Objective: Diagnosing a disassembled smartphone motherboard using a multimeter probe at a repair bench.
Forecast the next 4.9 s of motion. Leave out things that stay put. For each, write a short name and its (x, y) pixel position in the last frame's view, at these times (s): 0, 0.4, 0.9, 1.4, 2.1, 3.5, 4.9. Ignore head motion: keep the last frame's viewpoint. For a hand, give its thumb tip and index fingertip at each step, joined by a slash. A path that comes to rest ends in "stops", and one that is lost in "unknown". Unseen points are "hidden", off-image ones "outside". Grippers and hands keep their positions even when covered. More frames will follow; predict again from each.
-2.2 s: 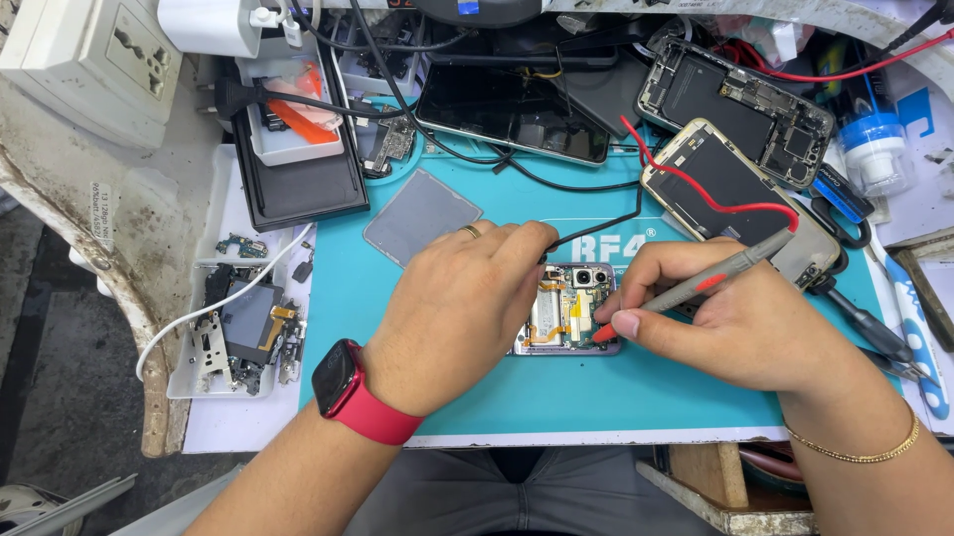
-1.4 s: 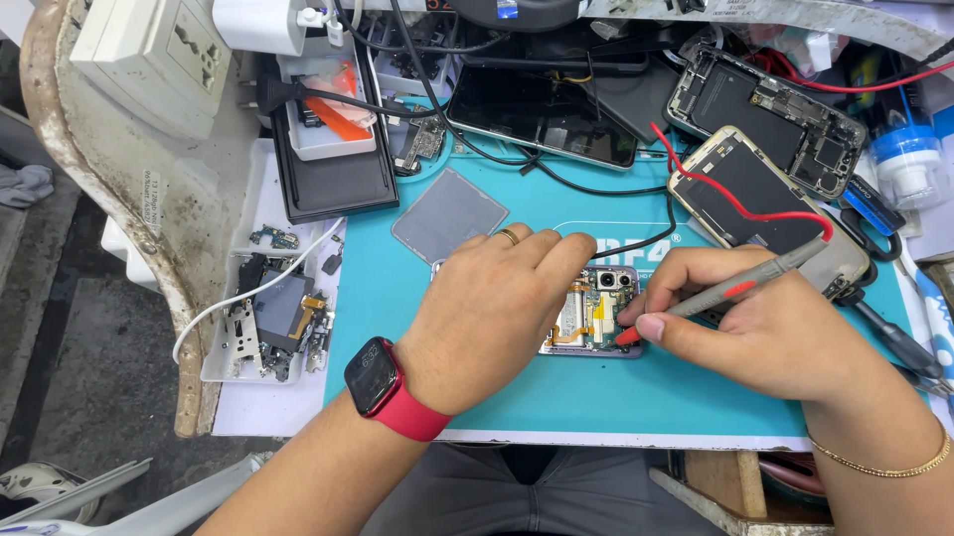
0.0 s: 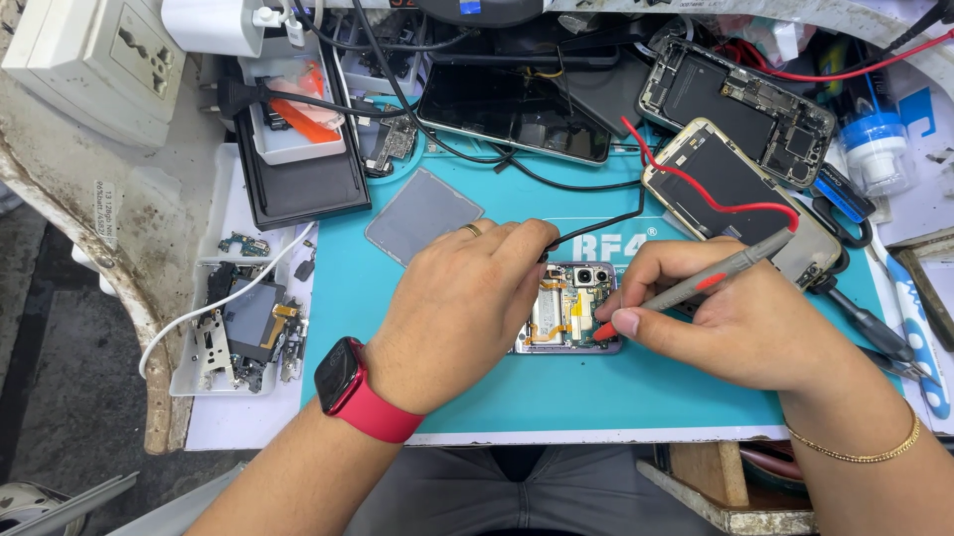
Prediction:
grey test probe with red tip and red lead: (701, 284) (700, 286) (700, 285) (703, 282) (699, 285) (756, 242) (761, 239)
black test lead with clip: (546, 250) (546, 251) (545, 251) (545, 250) (545, 250) (545, 253) (600, 249)
left hand: (530, 263)/(542, 250) (530, 262)/(542, 251) (531, 263)/(543, 250) (532, 263)/(541, 250) (532, 264)/(541, 251) (550, 263)/(541, 259) unknown
right hand: (614, 317)/(626, 323) (613, 319)/(626, 325) (614, 320)/(624, 324) (617, 318)/(627, 321) (616, 317)/(625, 324) (678, 254)/(662, 255) (661, 233)/(647, 222)

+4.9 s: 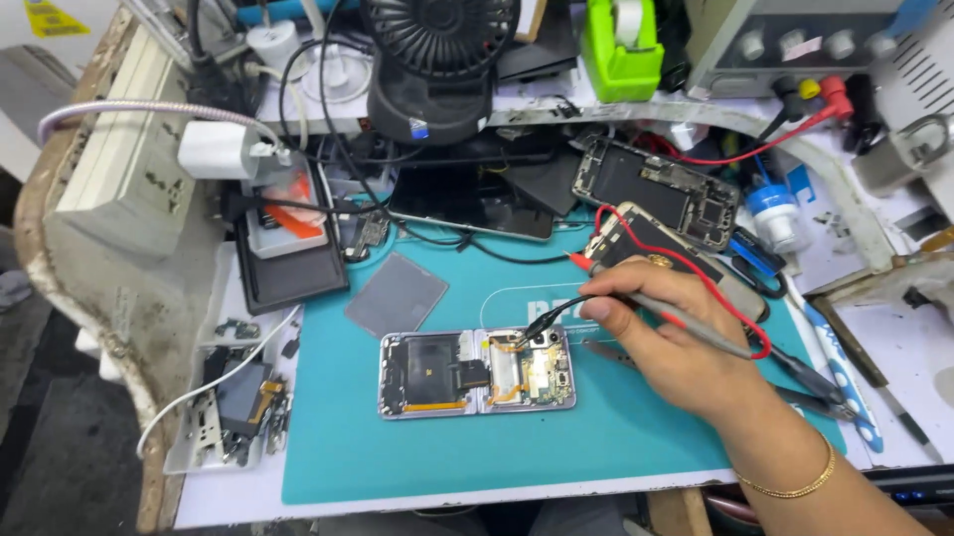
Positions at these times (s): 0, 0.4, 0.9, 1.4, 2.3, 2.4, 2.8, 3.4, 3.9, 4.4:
grey test probe with red tip and red lead: (666, 310) (643, 325) (674, 306) (665, 325) (648, 347) stops
black test lead with clip: (540, 325) (523, 343) (510, 322) (495, 318) stops
right hand: (586, 309)/(577, 299) (573, 327)/(561, 320) (634, 285)/(601, 270) (612, 313)/(599, 336) (593, 356)/(584, 372) (593, 355)/(584, 371) (592, 354)/(583, 370) (591, 356)/(588, 375) (592, 349)/(581, 365) (592, 352)/(582, 368)

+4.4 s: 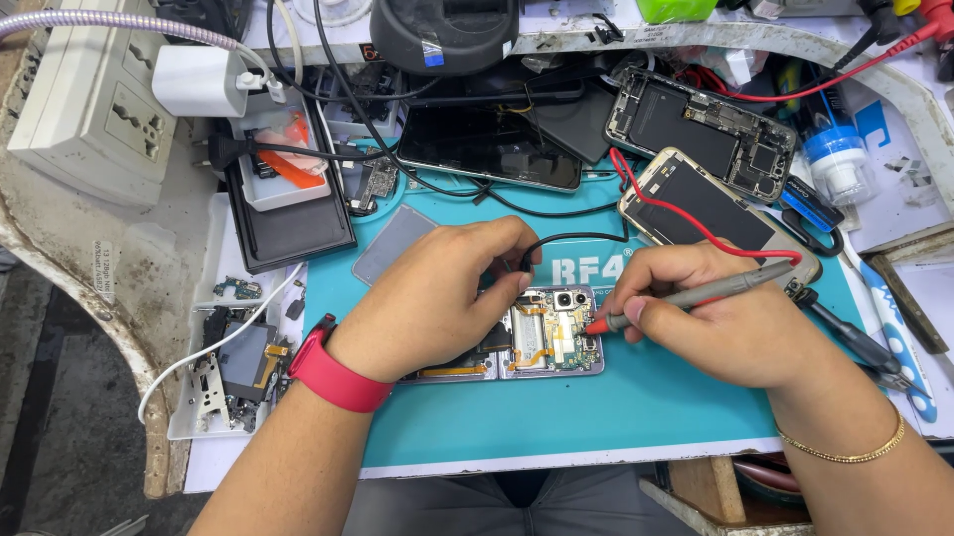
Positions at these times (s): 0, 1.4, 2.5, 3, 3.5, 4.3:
grey test probe with red tip and red lead: (693, 296) (691, 274) (676, 264) stops
right hand: (630, 304)/(617, 321) (614, 303)/(612, 307) (608, 293)/(598, 292) (603, 299)/(597, 307) stops

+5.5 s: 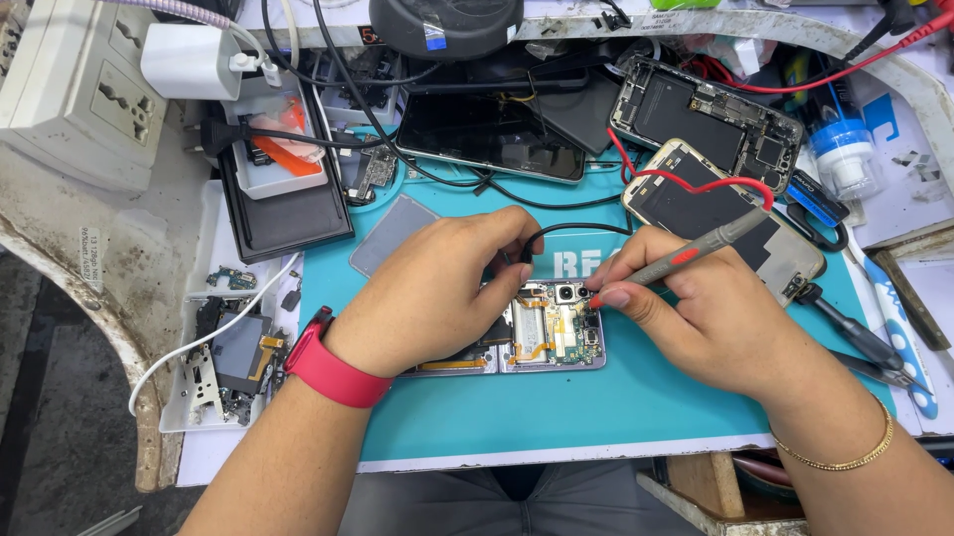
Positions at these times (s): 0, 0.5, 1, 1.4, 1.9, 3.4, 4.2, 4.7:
right hand: (608, 290)/(600, 292) (605, 293)/(598, 296) (604, 292)/(598, 291) (608, 288)/(600, 287) (606, 291)/(597, 299) (598, 305)/(605, 298) stops

